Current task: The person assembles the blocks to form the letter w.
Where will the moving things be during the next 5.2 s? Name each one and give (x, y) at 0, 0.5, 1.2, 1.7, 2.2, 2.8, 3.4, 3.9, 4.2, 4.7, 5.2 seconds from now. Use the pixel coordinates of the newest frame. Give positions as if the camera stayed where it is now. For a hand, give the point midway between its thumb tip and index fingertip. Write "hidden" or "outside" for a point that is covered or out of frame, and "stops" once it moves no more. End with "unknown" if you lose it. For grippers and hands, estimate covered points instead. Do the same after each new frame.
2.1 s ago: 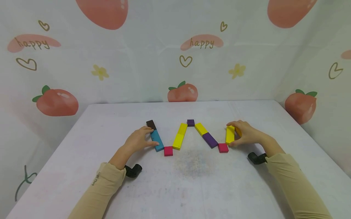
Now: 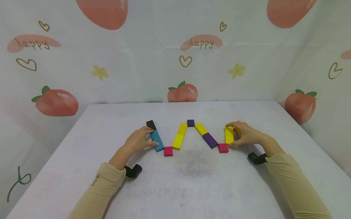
orange block: (238, 131) (238, 131) (238, 131) (238, 131) (242, 132) (242, 128) (237, 123) (234, 120) (232, 119) stops
right hand: (227, 137) (228, 136) (241, 132) (241, 133) (242, 134) (241, 129) (237, 124) (234, 120) (232, 120) (230, 119) (229, 120)

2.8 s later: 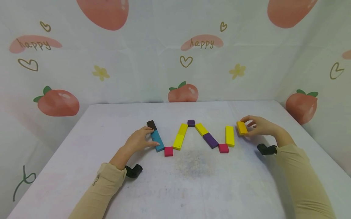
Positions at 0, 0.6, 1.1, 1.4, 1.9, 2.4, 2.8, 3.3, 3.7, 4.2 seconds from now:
orange block: (242, 128) (238, 123) (234, 120) (233, 119) (231, 118) (230, 119) stops
right hand: (242, 129) (237, 124) (234, 121) (233, 120) (230, 119) stops

